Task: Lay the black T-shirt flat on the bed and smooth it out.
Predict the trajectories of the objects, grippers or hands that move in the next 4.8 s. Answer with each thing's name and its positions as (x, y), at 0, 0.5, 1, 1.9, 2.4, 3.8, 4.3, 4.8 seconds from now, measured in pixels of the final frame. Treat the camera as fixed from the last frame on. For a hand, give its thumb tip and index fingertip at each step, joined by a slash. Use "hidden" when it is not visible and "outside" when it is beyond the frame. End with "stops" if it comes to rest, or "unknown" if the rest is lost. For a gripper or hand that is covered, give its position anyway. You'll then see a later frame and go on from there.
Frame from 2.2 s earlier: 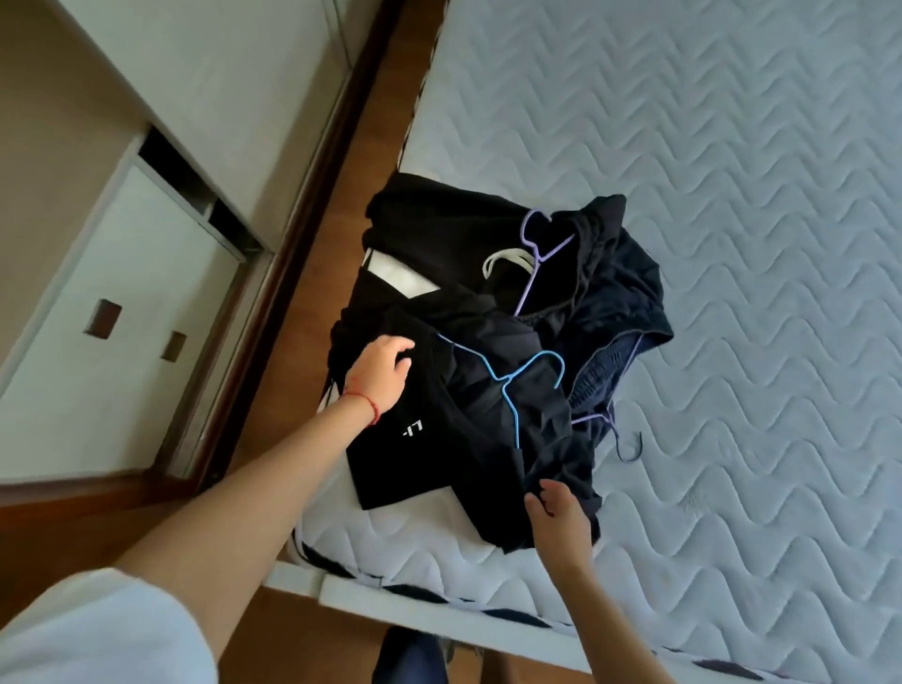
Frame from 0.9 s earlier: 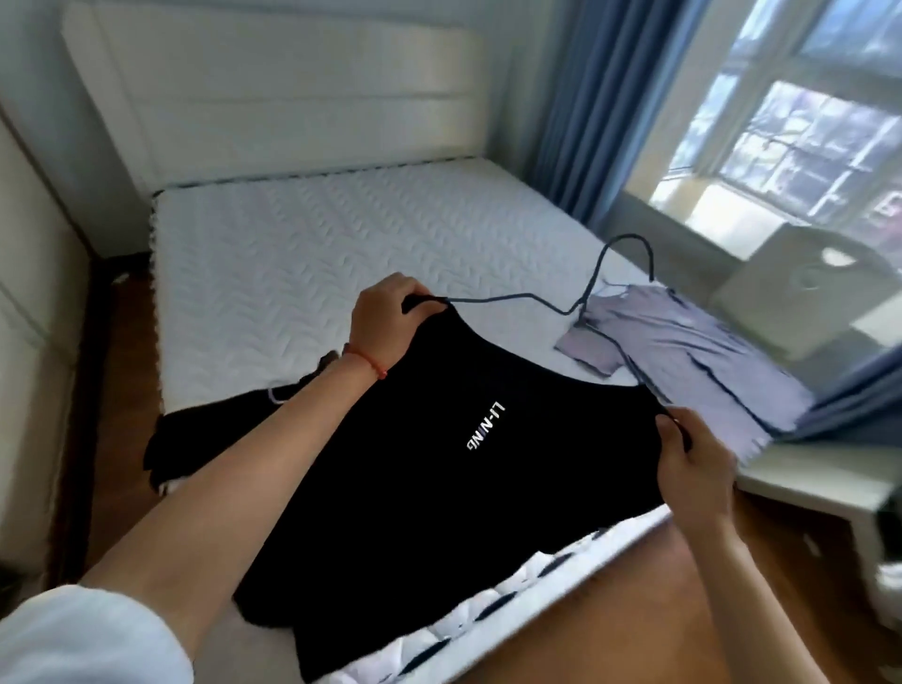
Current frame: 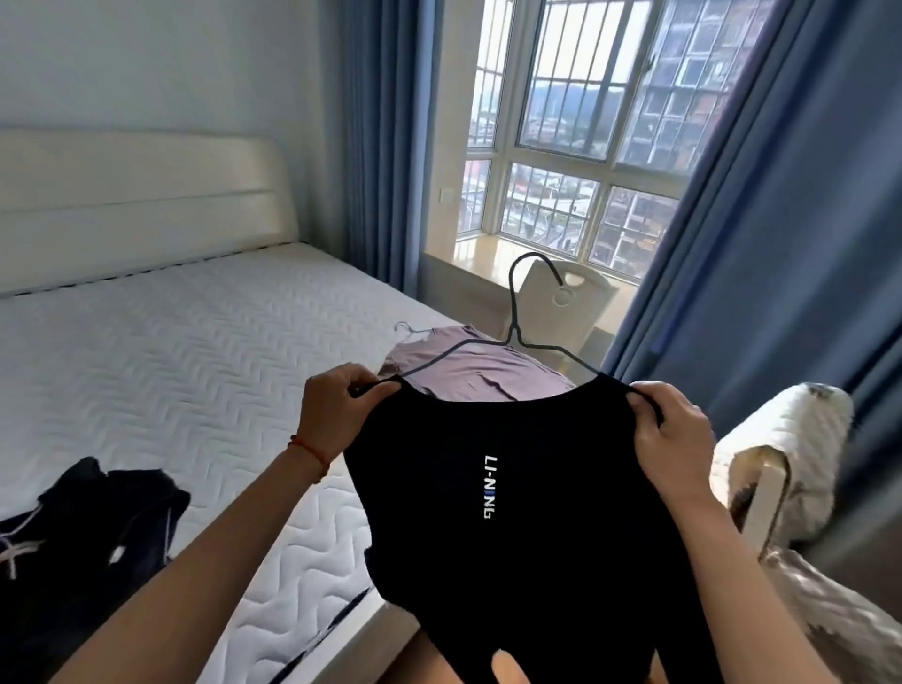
black T-shirt on blue hanger: (521, 543) (439, 381) (396, 339) (368, 405) (380, 432) (394, 442) (393, 441) (389, 434)
left hand: (395, 379)/(382, 386) (374, 301)/(368, 308) (323, 259)/(317, 265) (300, 355)/(286, 359) (384, 491)/(363, 498) (403, 534)/(396, 545) (395, 451)/(379, 442) (389, 443)/(374, 437)
right hand: (637, 395)/(626, 388) (516, 277)/(513, 283) (425, 248)/(420, 250) (366, 326)/(362, 325) (440, 415)/(436, 412) (503, 448)/(506, 449) (425, 380)/(426, 381) (417, 353)/(421, 353)

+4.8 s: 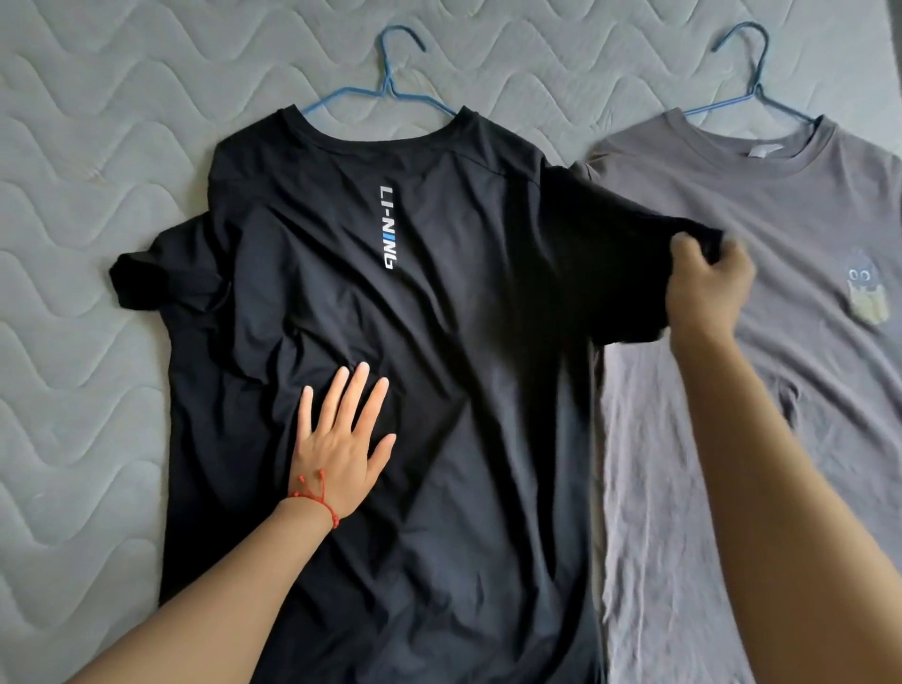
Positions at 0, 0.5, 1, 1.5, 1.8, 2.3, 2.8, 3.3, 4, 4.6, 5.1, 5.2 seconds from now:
black T-shirt on blue hanger: (402, 409) (400, 405) (406, 390) (401, 382) (405, 376) (408, 373) (397, 373) (391, 374) (392, 376) (398, 389) (406, 407) (412, 415)
left hand: (385, 431)/(373, 377) (384, 430)/(372, 377) (152, 270)/(109, 241) (11, 265)/(22, 287) (121, 251)/(89, 246) outside (132, 287)/(119, 287) (58, 327)/(61, 312) outside (155, 338)/(125, 326) (51, 316)/(58, 319) (46, 350)/(63, 361)
right hand: (679, 238)/(688, 255) (465, 300)/(485, 266) (386, 341)/(399, 303) (387, 342)/(399, 299) (388, 343)/(400, 299) (387, 344)/(400, 301) (388, 344)/(401, 301) (387, 344)/(402, 301) (387, 345)/(401, 300) (386, 346)/(401, 304) (385, 351)/(397, 306) (395, 368)/(404, 321)

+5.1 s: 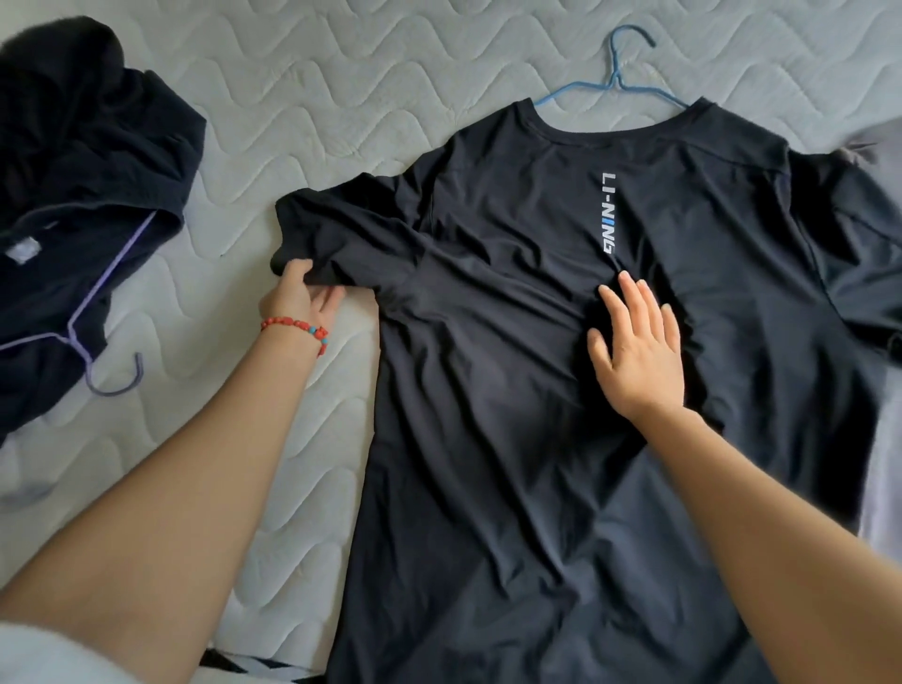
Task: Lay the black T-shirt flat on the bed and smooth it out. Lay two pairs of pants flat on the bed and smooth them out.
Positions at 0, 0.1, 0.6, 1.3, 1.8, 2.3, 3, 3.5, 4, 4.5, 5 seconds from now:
black T-shirt on blue hanger: (592, 395) (599, 405) (602, 441) (603, 451) (624, 496) (665, 323) stops
navy shorts on purple hanger: (85, 233) (85, 233) (85, 233) (85, 233) (85, 233) (85, 233) (85, 233) (145, 305) (213, 308) (166, 316) outside
left hand: (317, 258)/(322, 261) (306, 287)/(316, 298) (420, 503)/(408, 514) (378, 640)/(369, 665) outside outside outside outside outside outside outside
right hand: (592, 329)/(603, 287) (597, 349)/(610, 303) (765, 612)/(808, 573) outside outside outside (96, 580)/(101, 570) (81, 220)/(95, 192) (181, 250)/(169, 204) (120, 226)/(109, 211) outside

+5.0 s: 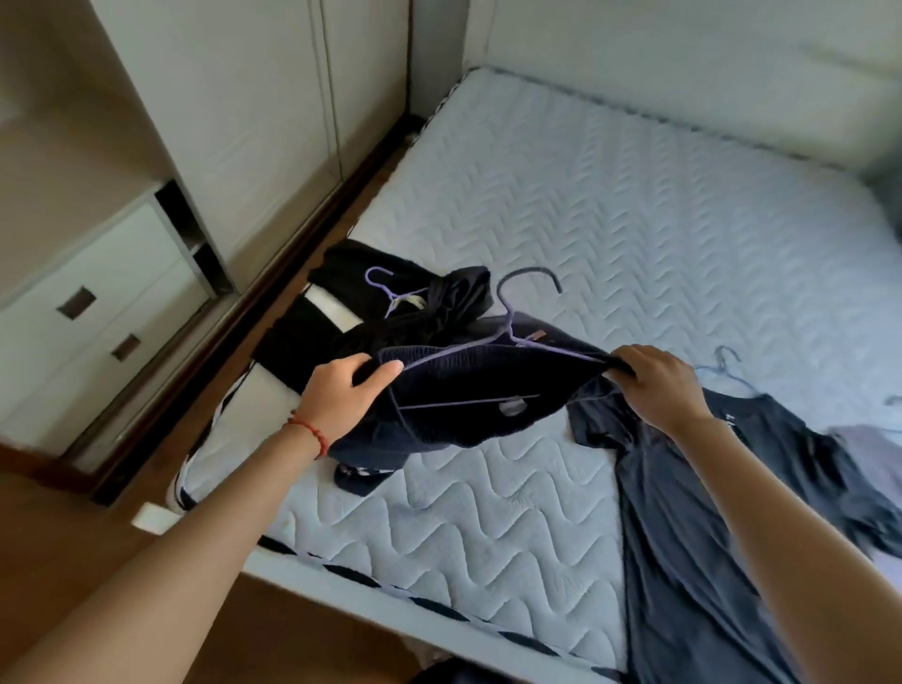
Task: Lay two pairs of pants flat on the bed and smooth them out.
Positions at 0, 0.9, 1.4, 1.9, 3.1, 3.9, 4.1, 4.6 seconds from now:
navy shorts on purple hanger: (472, 395) (683, 641) (664, 616) (592, 491) (547, 438) stops
black trousers on purple hanger: (374, 310) (374, 310) (374, 310) (374, 310) (388, 329) (392, 351) (405, 344) (432, 292)
left hand: (397, 362)/(375, 392) (662, 472)/(678, 522) (591, 542)/(588, 547) (557, 347)/(578, 336) (369, 351)/(354, 351) (373, 359)/(361, 359) (382, 353)/(370, 350) (373, 256)/(354, 251)
right hand: (609, 364)/(612, 361) outside outside (786, 428)/(782, 419) (485, 326)/(481, 324) (452, 309)/(452, 297) (473, 307)/(476, 297) (536, 250)/(542, 240)

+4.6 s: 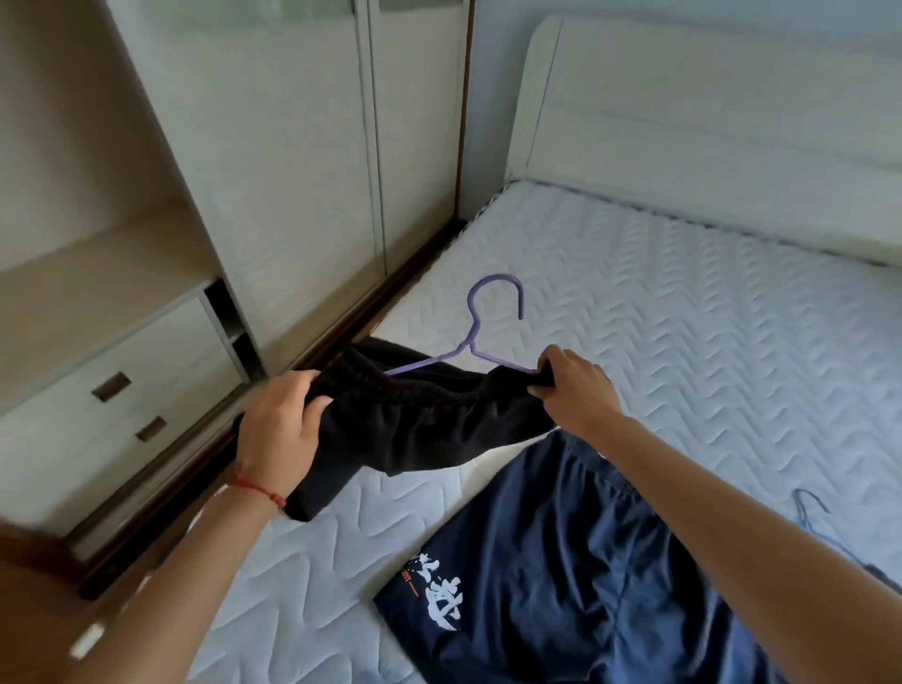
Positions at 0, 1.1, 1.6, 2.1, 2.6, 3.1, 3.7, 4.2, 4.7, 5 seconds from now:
black trousers on purple hanger: (416, 416) hidden hidden hidden hidden outside (372, 455) (398, 472) (391, 486) (391, 486)

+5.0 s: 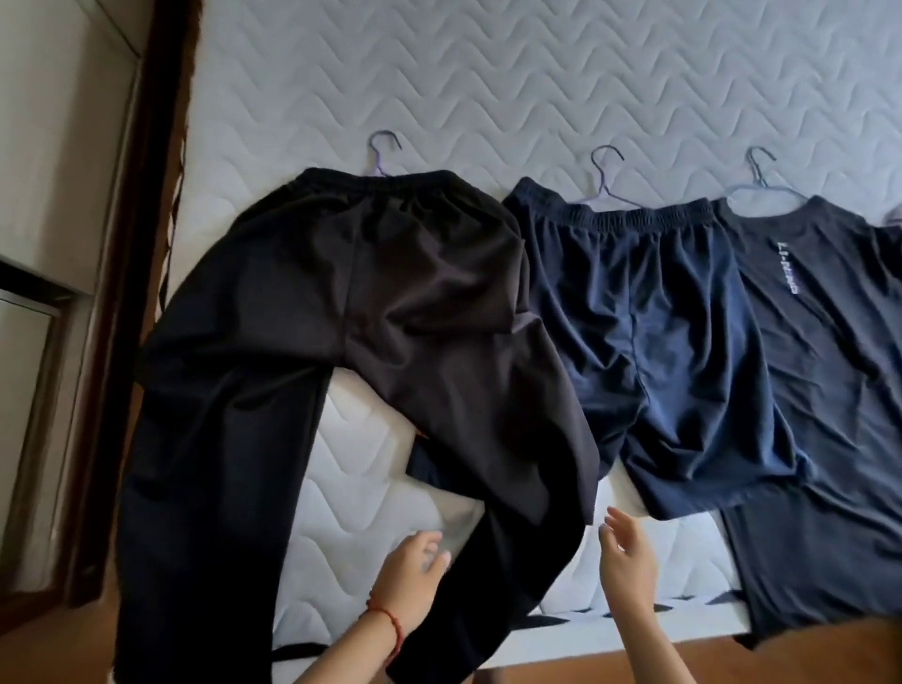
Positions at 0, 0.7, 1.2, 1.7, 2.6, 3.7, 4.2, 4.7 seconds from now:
black trousers on purple hanger: (352, 360) (355, 360) (374, 394) (375, 462) (323, 463) (289, 393) (256, 501) (256, 587)
left hand: (446, 550)/(444, 532) (506, 548)/(495, 550) (510, 617)/(527, 611) outside outside (148, 548)/(147, 552) outside outside
right hand: (605, 526)/(604, 511) (553, 560)/(540, 542) (573, 617)/(553, 598) outside outside (259, 572)/(250, 583) outside outside

